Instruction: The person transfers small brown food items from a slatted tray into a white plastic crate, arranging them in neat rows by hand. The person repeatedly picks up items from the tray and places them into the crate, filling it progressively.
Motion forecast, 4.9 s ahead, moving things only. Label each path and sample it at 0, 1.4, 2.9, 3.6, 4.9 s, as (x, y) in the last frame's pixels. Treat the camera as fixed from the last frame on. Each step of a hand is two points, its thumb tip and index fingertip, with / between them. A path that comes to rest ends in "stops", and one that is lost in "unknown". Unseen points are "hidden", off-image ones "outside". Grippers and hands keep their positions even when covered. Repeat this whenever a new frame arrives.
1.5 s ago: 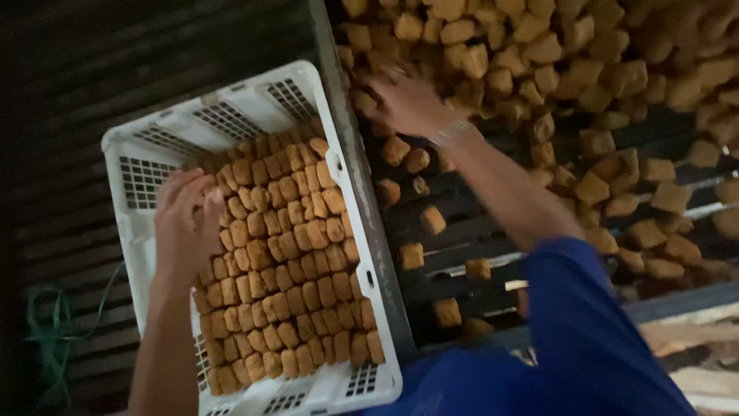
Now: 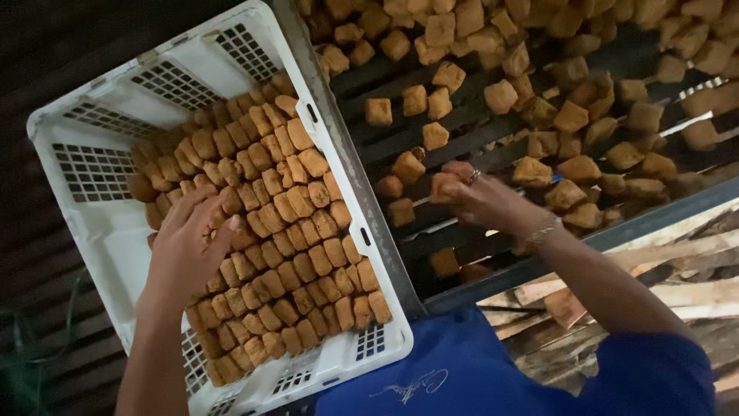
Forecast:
handful of fried tofu cubes: (448, 187) (384, 78) (228, 101) (245, 83) (245, 83)
handful of fried tofu cubes: hidden hidden hidden (453, 75) (430, 139)
left hand: (235, 220)/(222, 194) (239, 234)/(232, 207) (198, 117)/(190, 104) (188, 109)/(172, 88) (191, 106)/(177, 85)
right hand: (457, 206)/(447, 189) (383, 114)/(383, 70) (224, 123)/(219, 118) (450, 91)/(475, 55) (400, 158)/(413, 119)

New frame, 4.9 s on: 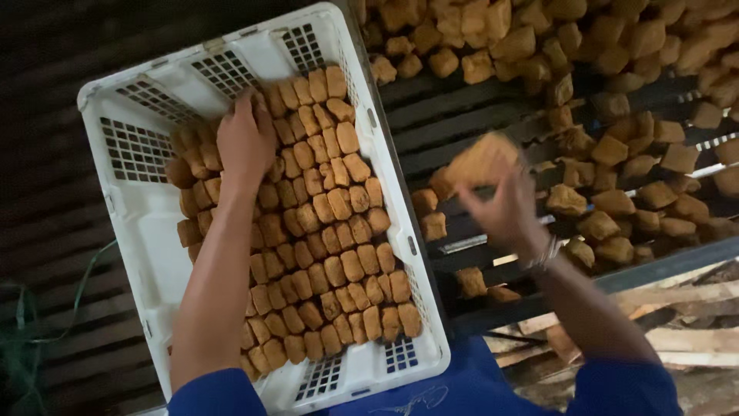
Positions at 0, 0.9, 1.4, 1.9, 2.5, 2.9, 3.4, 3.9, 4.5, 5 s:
white plastic crate: (268, 220) (268, 220) (268, 220) (268, 220) (268, 220) (268, 220) (307, 214) (269, 191) (253, 177) (264, 184)
handful of fried tofu cubes: (483, 162) (484, 156) (440, 194) (340, 112) (208, 146) (211, 127) (261, 96) stops
left hand: (261, 109)/(250, 88) (270, 107)/(256, 84) (257, 108)/(249, 86) (193, 109)/(192, 101) (168, 130)/(174, 145) (184, 142)/(188, 139) (173, 183)/(148, 171) (166, 218)/(135, 207) (142, 210)/(136, 226) (152, 210)/(144, 219)
right hand: (453, 177)/(472, 142) (467, 184)/(483, 151) (425, 240)/(441, 199) (341, 160)/(332, 123) (250, 135)/(229, 137) (239, 139)/(226, 131) (553, 35)/outside (578, 69)/(607, 19) (561, 150)/(555, 143) (532, 211)/(534, 198)

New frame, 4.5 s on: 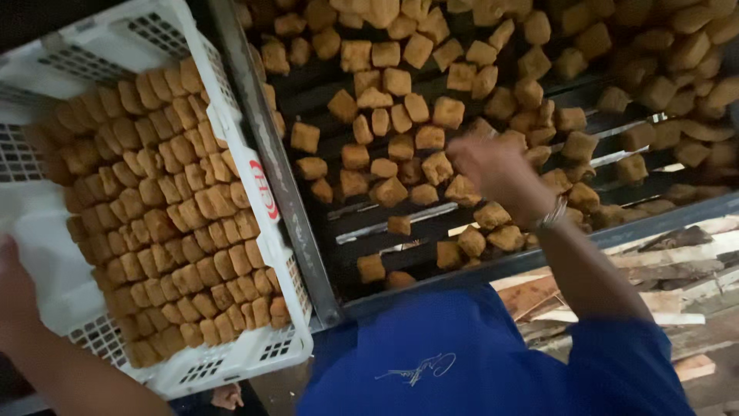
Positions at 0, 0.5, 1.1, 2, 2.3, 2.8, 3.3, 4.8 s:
white plastic crate: (133, 202) (143, 210) (156, 219) (154, 224) (152, 228) (157, 228) (175, 238) (137, 262)
handful of fried tofu cubes: hidden (437, 207) (463, 148) (434, 178) (404, 209) (386, 211) (349, 119) (261, 360)
left hand: (12, 245)/(14, 259) (20, 245)/(20, 252) (36, 247)/(24, 247) (33, 254)/(16, 248) (34, 253)/(18, 248) (35, 246)/(19, 240) (46, 246)/(22, 244) (210, 384)/(216, 360)
right hand: (451, 163)/(449, 154) (431, 223)/(435, 209) (454, 166)/(458, 142) (432, 187)/(435, 162) (416, 221)/(404, 205) (392, 225)/(386, 207) (354, 151)/(346, 104) (240, 379)/(233, 356)

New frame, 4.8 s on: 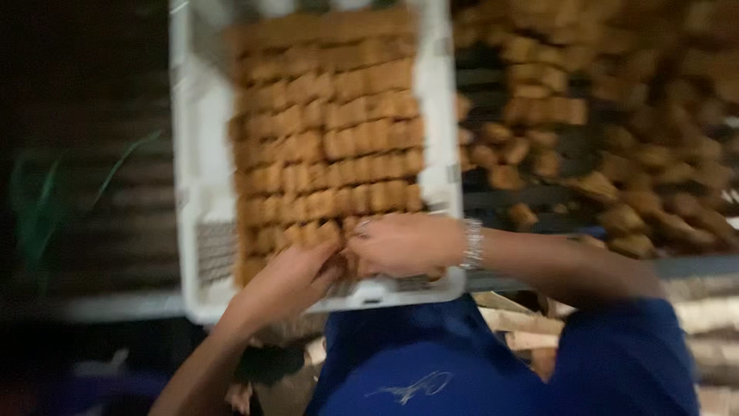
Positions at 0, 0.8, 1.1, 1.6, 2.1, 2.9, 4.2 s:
handful of fried tofu cubes: hidden (676, 70) (653, 47) (612, 71) outside outside (282, 175)
left hand: (339, 267)/(341, 250) (317, 269)/(310, 251) (323, 271)/(319, 247) (331, 268)/(327, 244) (325, 266)/(322, 243) (336, 264)/(331, 238) (227, 230)/(220, 211)
right hand: (371, 269)/(362, 248) (646, 74)/(683, 61) (620, 64)/(677, 36) (574, 81)/(614, 56) outside (550, 30)/outside (319, 224)/(284, 169)

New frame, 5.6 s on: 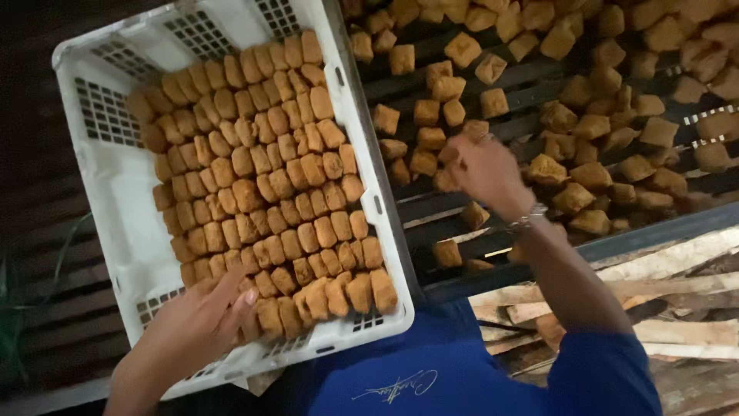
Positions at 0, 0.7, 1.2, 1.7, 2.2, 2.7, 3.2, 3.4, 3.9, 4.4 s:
handful of fried tofu cubes: (453, 162) (461, 178) (511, 86) (462, 37) (398, 34) (348, 146) (342, 261) (344, 255) (337, 271) (337, 271)
left hand: (253, 294)/(245, 275) (260, 271)/(258, 232) (259, 272)/(256, 234) (251, 257)/(246, 224) (255, 253)/(250, 216) (245, 248)/(242, 215) (277, 276)/(285, 276) (288, 278)/(287, 276) (295, 296)/(284, 295) (296, 296)/(286, 275)
right hand: (452, 158)/(452, 143) (449, 177)/(454, 158) (489, 102)/(520, 69) (457, 61)/(476, 14) (394, 56)/(404, 30) (348, 181)/(322, 151) (345, 264)/(304, 262) (323, 267)/(322, 253) (406, 128)/(412, 114) (444, 141)/(436, 121)

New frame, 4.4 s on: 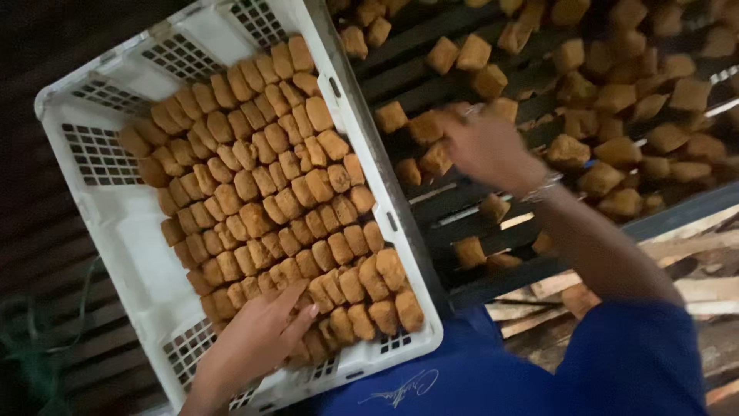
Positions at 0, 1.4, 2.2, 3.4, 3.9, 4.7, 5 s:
handful of fried tofu cubes: (432, 127) (494, 67) (437, 42) (224, 336) (233, 305) (197, 333) (197, 333)
left hand: (314, 306)/(303, 285) (316, 314)/(300, 284) (307, 317)/(292, 311) (214, 294)/(227, 298) (216, 296)/(201, 289) (357, 186)/(309, 163) (348, 184)/(298, 160)
right hand: (451, 140)/(441, 120) (495, 102)/(501, 65) (434, 81)/(455, 29) (276, 303)/(282, 287) (259, 269)/(253, 252) outside outside

